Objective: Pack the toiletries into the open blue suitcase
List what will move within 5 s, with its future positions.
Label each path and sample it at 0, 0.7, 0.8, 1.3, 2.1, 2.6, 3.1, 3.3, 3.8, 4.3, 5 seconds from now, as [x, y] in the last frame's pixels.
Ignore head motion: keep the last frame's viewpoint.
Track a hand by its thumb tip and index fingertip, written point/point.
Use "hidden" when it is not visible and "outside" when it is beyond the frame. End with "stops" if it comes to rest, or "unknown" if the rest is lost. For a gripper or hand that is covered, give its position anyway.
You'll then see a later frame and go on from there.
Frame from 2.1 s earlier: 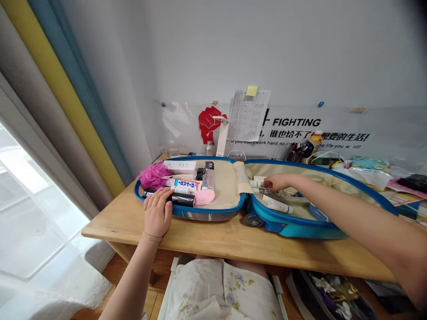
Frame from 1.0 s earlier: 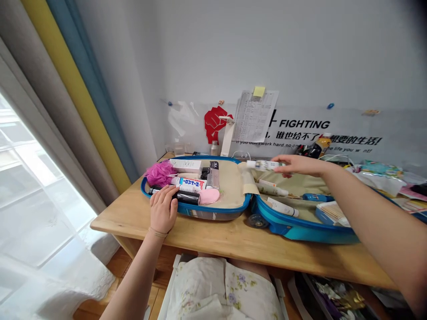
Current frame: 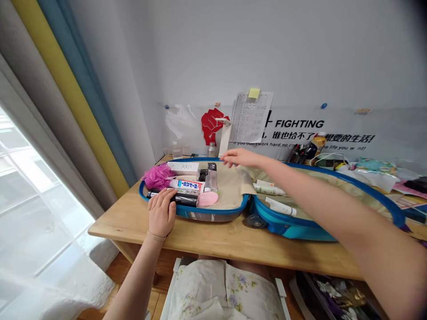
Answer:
white bottle with green print: [270, 189] [265, 187] [269, 170] [187, 182] [182, 184] stops
white squeeze tube: [281, 207] [281, 207] [281, 207] [281, 207] [281, 207] [280, 203] [225, 175] [216, 180] stops
small blue bottle: [312, 196] [312, 196] [312, 196] [312, 196] [312, 196] [312, 196] [312, 196] [312, 196] [312, 196] [312, 195] [299, 171]
right hand: [224, 160]/[220, 163] [270, 194]/[269, 189] [271, 174]/[273, 176] [197, 186]/[190, 178] [274, 196]/[275, 196] [286, 203]/[282, 199] [219, 175]/[222, 174] [209, 179]/[212, 181] [231, 157]/[232, 156] [297, 182]/[298, 180] [303, 176]/[296, 167]

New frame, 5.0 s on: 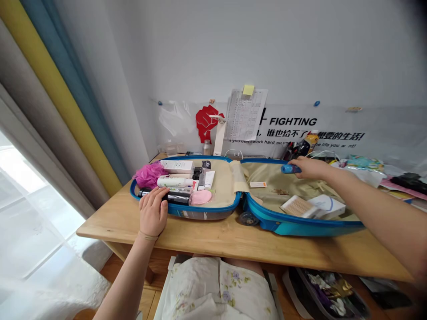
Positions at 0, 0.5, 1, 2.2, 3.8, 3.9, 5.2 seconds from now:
small blue bottle: [292, 169] [254, 163] [198, 184] stops
small white and peach box: [258, 185] [258, 185] hidden [259, 169] [218, 180] [218, 180] hidden
pack of cotton swabs: [299, 207] [299, 207] [299, 207] [299, 207] [299, 207] [293, 208] [211, 181]
right hand: [295, 173]/[289, 165] [262, 164]/[249, 158] [206, 182]/[194, 182] [261, 177]/[260, 174] unknown

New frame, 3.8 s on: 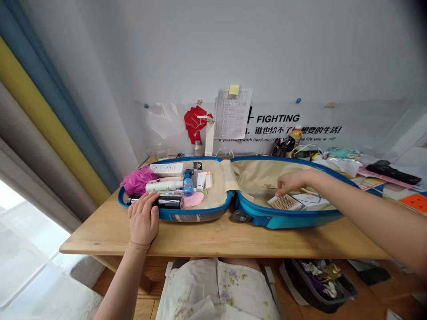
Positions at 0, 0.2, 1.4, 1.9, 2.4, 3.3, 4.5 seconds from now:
pack of cotton swabs: [285, 203] [281, 201] [202, 181] stops
white and blue box with curved line: [311, 201] [311, 201] [311, 201] [311, 201] [305, 200] [183, 165] [165, 173]

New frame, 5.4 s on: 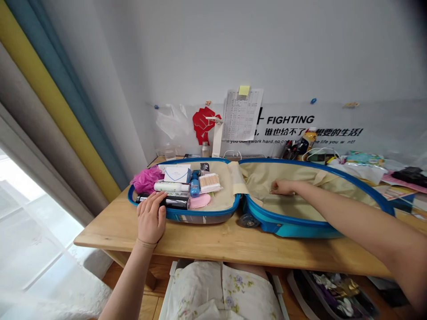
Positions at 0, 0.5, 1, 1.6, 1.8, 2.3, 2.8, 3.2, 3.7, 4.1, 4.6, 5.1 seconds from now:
open blue suitcase: [250, 199] [250, 199] [250, 199] [250, 199] [250, 199] [250, 199] [250, 199] [250, 199] [222, 198] [203, 196] [208, 198] [208, 198]
white and blue box with curved line: [177, 175] [177, 175] [177, 175] [177, 175] [177, 175] [177, 175] [177, 175] [177, 175] [177, 175] [177, 175] [177, 175] [137, 175]
small hair clip: [275, 191] [271, 191] [264, 182] [213, 167] [219, 174] hidden hidden hidden hidden hidden hidden hidden
left hand: [163, 205]/[167, 194] [162, 205]/[167, 193] [163, 205]/[167, 193] [162, 205]/[166, 194] [162, 206]/[167, 194] [163, 206]/[166, 192] [208, 213]/[212, 201] [206, 214]/[207, 212] [164, 214]/[168, 210] [142, 215]/[147, 206] [127, 175]/[130, 168] [135, 182]/[139, 166]
right hand: [268, 186]/[269, 183] [266, 194]/[267, 192] [259, 180]/[267, 185] [209, 169]/[211, 165] [215, 160]/[215, 160] [298, 180]/[295, 180] [359, 214]/[340, 219] [357, 213]/[339, 223] [304, 220]/[294, 218] [282, 216]/[273, 207] [304, 210]/[289, 197] [304, 212]/[288, 199]

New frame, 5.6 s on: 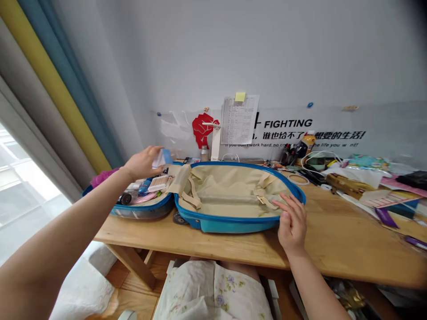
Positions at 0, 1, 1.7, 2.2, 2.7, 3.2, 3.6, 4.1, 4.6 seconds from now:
white and blue box with curved line: [161, 159] [245, 209] [261, 208] stops
long white box: [166, 169] [166, 169] [166, 169] [153, 170] [141, 171] [184, 135] [232, 198] [229, 207] [227, 205]
left hand: [163, 167]/[163, 149] [245, 212]/[230, 209] [244, 212]/[248, 207] [153, 168]/[156, 160] [143, 176]/[143, 169] [182, 143]/[181, 127] [234, 204]/[240, 188] [226, 217]/[234, 199] [218, 216]/[222, 196]

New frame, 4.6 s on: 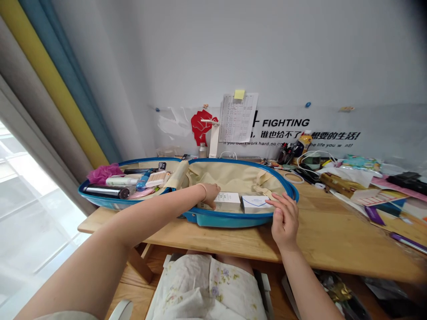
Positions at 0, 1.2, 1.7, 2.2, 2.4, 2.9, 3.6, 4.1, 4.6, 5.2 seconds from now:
pack of cotton swabs: [157, 179] [157, 179] [157, 179] [157, 179] [157, 179] [157, 179] [160, 179] [162, 176] [256, 189] [265, 204]
black cylindrical bottle: [107, 191] [111, 191] [124, 167] [229, 202] [227, 209] [222, 210] stops
left hand: [214, 211]/[219, 193] [117, 187]/[114, 183] [127, 174]/[122, 168] [220, 209]/[222, 193] [216, 212]/[221, 203] [214, 211]/[218, 203] [168, 173]/[155, 177] [171, 174]/[159, 168] [255, 203]/[257, 178] [260, 214]/[267, 197]

